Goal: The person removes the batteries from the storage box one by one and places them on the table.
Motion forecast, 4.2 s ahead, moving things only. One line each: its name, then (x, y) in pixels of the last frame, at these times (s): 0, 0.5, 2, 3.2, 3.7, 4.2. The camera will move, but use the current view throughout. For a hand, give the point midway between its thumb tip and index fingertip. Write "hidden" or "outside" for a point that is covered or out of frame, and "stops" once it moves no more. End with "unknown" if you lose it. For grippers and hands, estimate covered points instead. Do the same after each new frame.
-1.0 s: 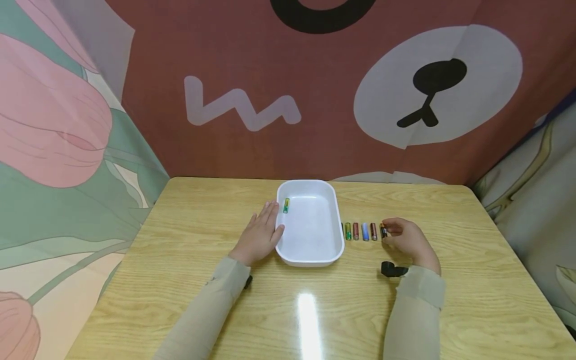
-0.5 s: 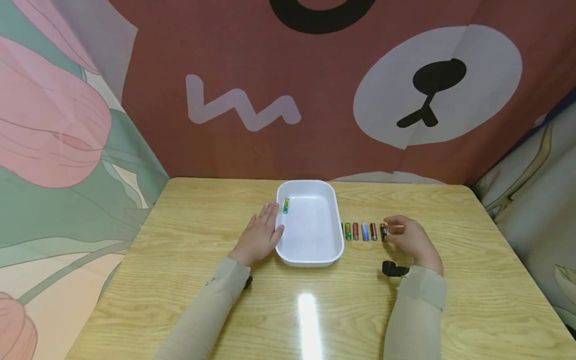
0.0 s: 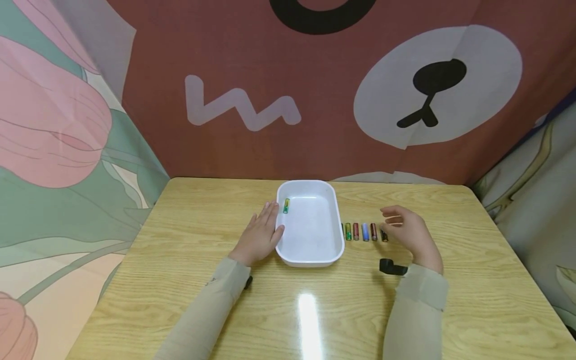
right hand: (383, 217) (373, 209) (323, 189) (300, 187) (294, 193) (291, 201)

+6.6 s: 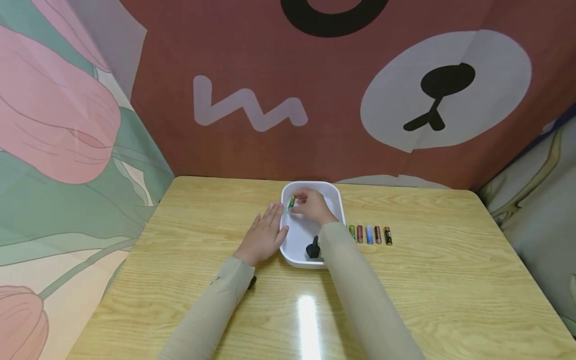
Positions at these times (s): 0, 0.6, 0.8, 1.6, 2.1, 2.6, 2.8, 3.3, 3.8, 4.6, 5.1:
green and yellow battery: (292, 202) (294, 198) (294, 197) (301, 189) (311, 193) (324, 199) (329, 200) (339, 207) (355, 206) (376, 208) (386, 212)
right hand: (294, 203) (296, 198) (297, 197) (304, 189) (314, 194) (327, 200) (332, 202) (342, 208) (359, 207) (381, 208) (391, 213)

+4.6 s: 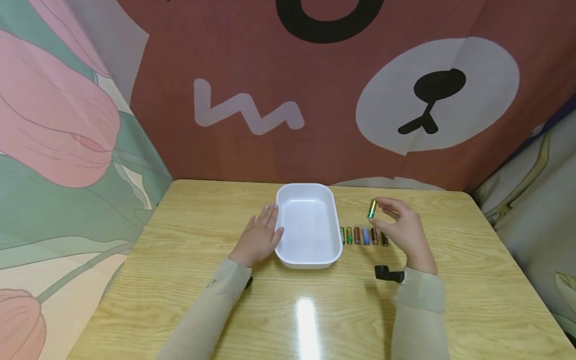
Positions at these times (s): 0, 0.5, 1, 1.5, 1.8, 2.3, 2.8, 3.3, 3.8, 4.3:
green and yellow battery: (372, 209) (381, 213) (387, 220) (392, 228) (394, 233) stops
right hand: (376, 210) (386, 214) (391, 219) (395, 227) (397, 231) (399, 235) (398, 237) (398, 237) (400, 236) (406, 228)

